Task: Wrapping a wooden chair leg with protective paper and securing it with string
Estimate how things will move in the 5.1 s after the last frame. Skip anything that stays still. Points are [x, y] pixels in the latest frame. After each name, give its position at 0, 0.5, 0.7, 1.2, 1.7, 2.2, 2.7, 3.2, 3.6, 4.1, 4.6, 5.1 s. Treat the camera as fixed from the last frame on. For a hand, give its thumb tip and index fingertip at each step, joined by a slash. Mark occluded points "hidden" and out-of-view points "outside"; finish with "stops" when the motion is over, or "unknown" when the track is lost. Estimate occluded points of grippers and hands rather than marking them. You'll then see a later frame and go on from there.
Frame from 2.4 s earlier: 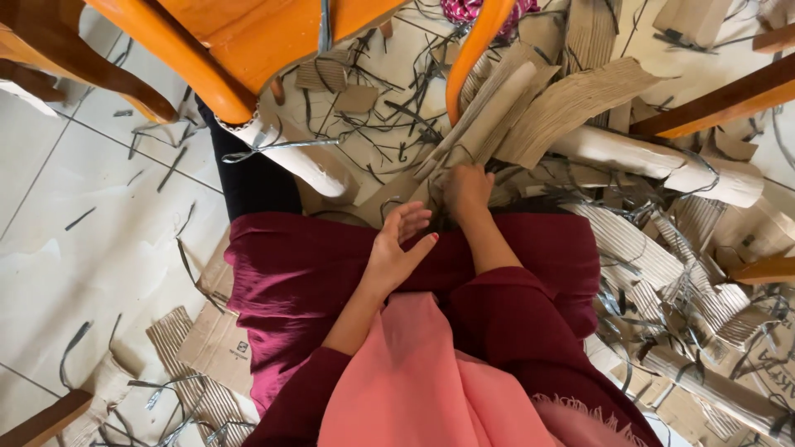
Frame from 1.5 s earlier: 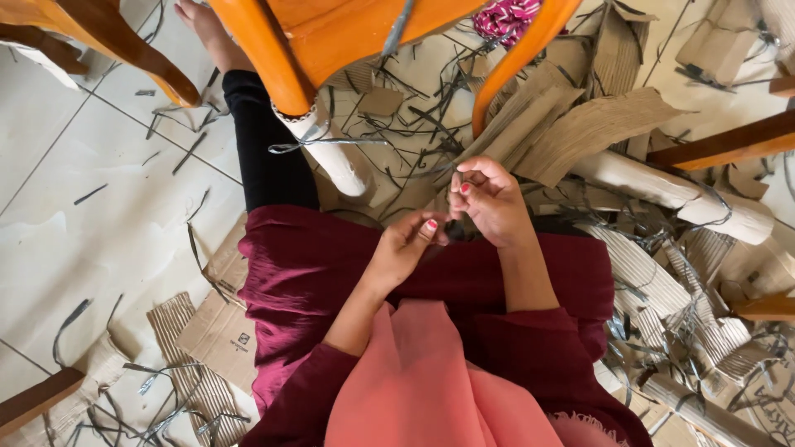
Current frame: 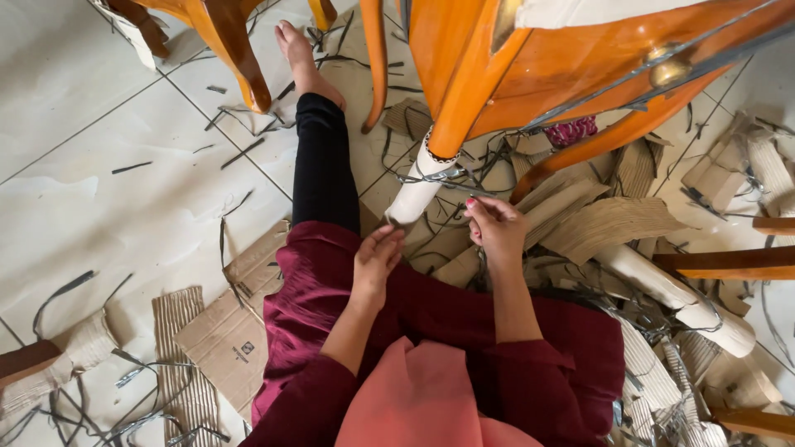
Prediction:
gray plastic string: [435, 219] [425, 174] [420, 176] [424, 210] [425, 227] [422, 223] [413, 213] [411, 203] stops
left hand: [393, 242]/[391, 226] [394, 167]/[400, 152] [382, 168]/[394, 167] [411, 230]/[422, 234] [418, 216]/[426, 214] [423, 221]/[427, 223] [407, 208]/[408, 208] [400, 195]/[397, 190] [415, 215]/[425, 215] [376, 214]/[386, 209] [384, 220]/[387, 204] [378, 190]/[385, 191]
right hand: [470, 200]/[473, 200] [455, 182]/[450, 182] [448, 180]/[444, 183] [435, 203]/[431, 200] [426, 238]/[425, 233] [440, 227]/[434, 215] [430, 219]/[420, 222] [426, 215]/[425, 226] [418, 223]/[420, 219] [438, 217]/[437, 216] [428, 218]/[425, 226] [449, 222]/[432, 234]

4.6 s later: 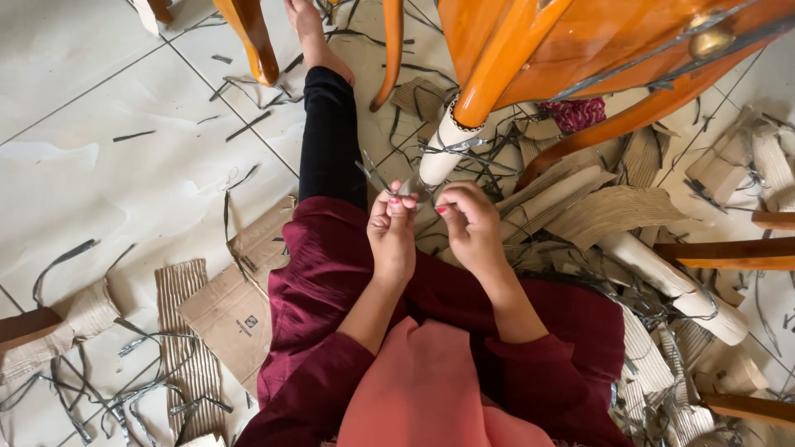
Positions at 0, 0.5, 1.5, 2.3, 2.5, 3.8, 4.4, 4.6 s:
gray plastic string: [420, 189] [421, 187] [428, 180] [439, 187] [437, 192] [444, 187] stops
left hand: [395, 200]/[398, 184] [389, 170]/[397, 170] [427, 189]/[423, 182] [442, 185]/[449, 188] [441, 187]/[445, 189] [433, 204]/[430, 181] [437, 195]/[405, 166] [438, 193]/[400, 160]
right hand: [441, 199]/[438, 207] [461, 204]/[445, 215] [460, 179]/[454, 189] [447, 199]/[445, 209] [439, 193]/[440, 192] [455, 202]/[461, 178] [444, 183]/[445, 182] [448, 184]/[448, 181]

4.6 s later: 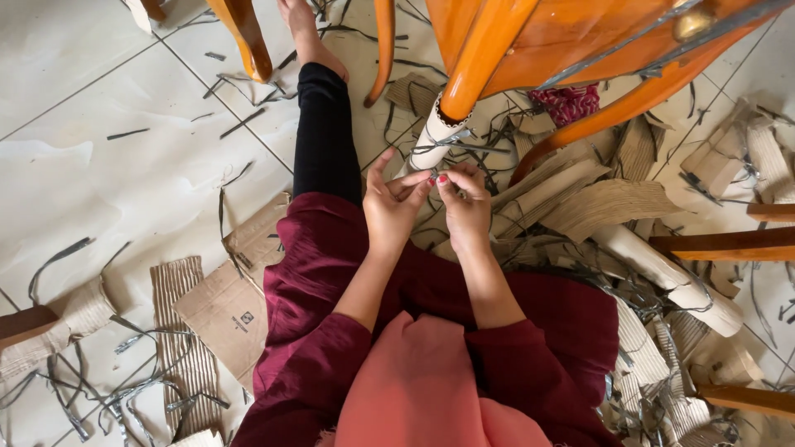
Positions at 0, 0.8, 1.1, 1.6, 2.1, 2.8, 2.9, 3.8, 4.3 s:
gray plastic string: [434, 175] [429, 176] [424, 170] [417, 172] [412, 175] [415, 174] [417, 176] [416, 178] [427, 177]
left hand: [428, 184]/[390, 151] [422, 184]/[387, 171] [405, 181]/[384, 178] [389, 189]/[392, 169] [396, 177]/[394, 175] [397, 173]/[398, 172] [398, 173]/[399, 172] [415, 191]/[403, 163] [414, 185]/[402, 168]
right hand: [438, 175]/[439, 172] [442, 173]/[442, 180] [460, 161]/[456, 170] [420, 200]/[425, 176] [403, 193]/[414, 179] [408, 180]/[409, 169] [406, 186]/[411, 165] [407, 177]/[415, 162] [452, 200]/[452, 183]

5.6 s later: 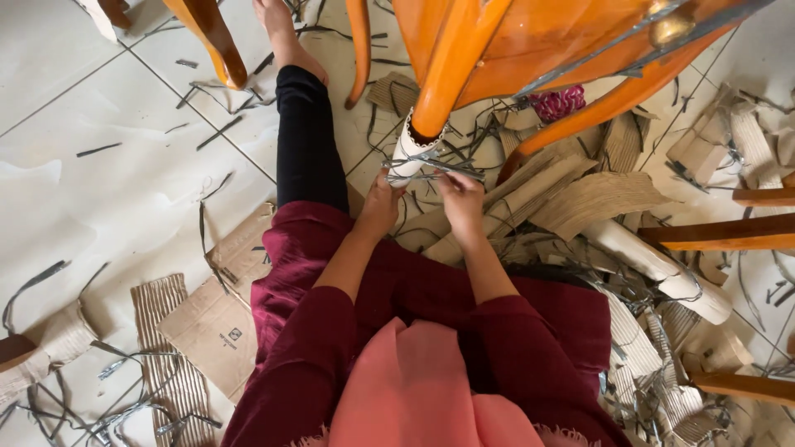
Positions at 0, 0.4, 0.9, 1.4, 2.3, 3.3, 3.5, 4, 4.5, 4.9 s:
gray plastic string: [420, 178] [408, 178] [398, 178] [395, 192] [392, 185] [404, 207] [406, 200] [428, 223] [432, 224] [425, 215]
left hand: [404, 188]/[393, 173] [402, 185]/[396, 168] [399, 198]/[387, 161] [370, 233]/[385, 226] [381, 192]/[384, 181] [405, 235]/[412, 231] [408, 202]/[411, 201] [410, 204]/[417, 204] [409, 202]/[414, 200] [410, 199]/[411, 196]
right hand: [437, 179]/[437, 175] [412, 183]/[405, 180] [382, 187]/[402, 198] [387, 187]/[395, 184] [392, 188]/[398, 186] [405, 214]/[408, 215] [408, 221]/[411, 220] [454, 238]/[450, 241] [492, 257]/[494, 259] [476, 254]/[497, 234]

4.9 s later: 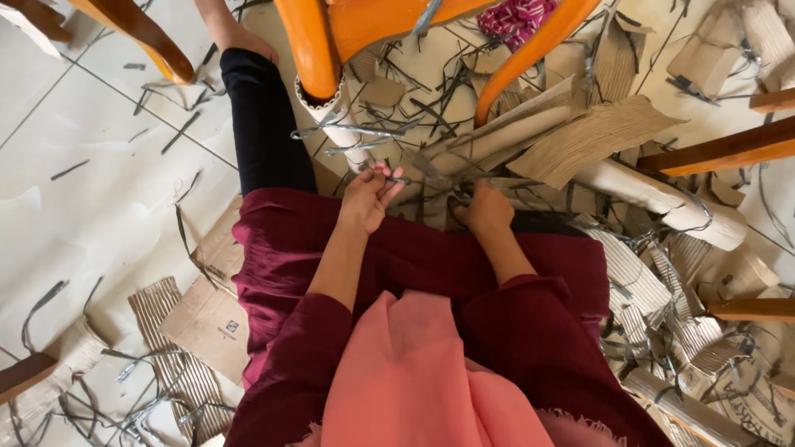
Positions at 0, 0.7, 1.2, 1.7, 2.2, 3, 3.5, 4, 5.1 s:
scissors with black and pink handles: [447, 184] [489, 205] [455, 184] [451, 186] [450, 184] [465, 180] [491, 229] [466, 247] [468, 252]
right hand: [461, 213]/[481, 189] [497, 206]/[515, 222] [494, 191]/[492, 179] [467, 212]/[467, 201] [462, 224]/[462, 222] [496, 166]/[502, 167] [531, 208]/[530, 203] [491, 250]/[493, 239] [502, 299]/[502, 238]

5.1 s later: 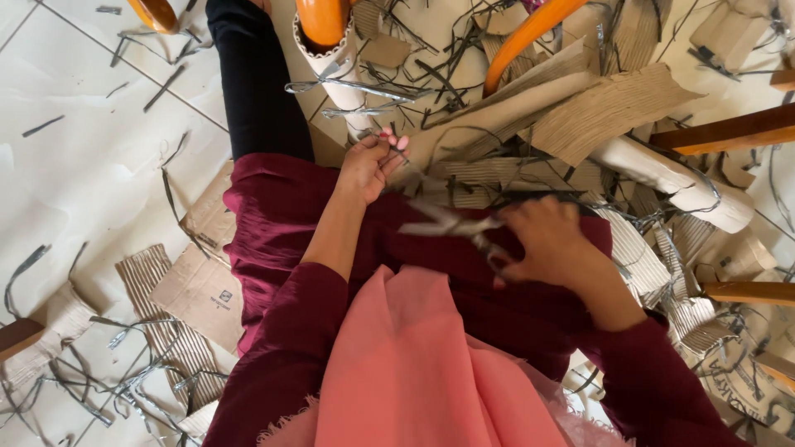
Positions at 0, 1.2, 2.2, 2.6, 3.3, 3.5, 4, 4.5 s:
gray plastic string: [400, 154] [403, 150] [415, 159] [416, 158] [420, 150] [416, 157] [401, 155] [401, 147]
scissors with black and pink handles: [470, 230] [449, 225] [533, 186] [518, 188] [525, 150] [522, 162] [478, 176] [456, 237]
right hand: [502, 278]/[505, 217] [473, 286]/[447, 190] [463, 209]/[499, 147] [485, 188]/[493, 160] [488, 155]/[518, 137] [500, 179]/[508, 140] [473, 235]/[472, 181] [527, 251]/[431, 256]

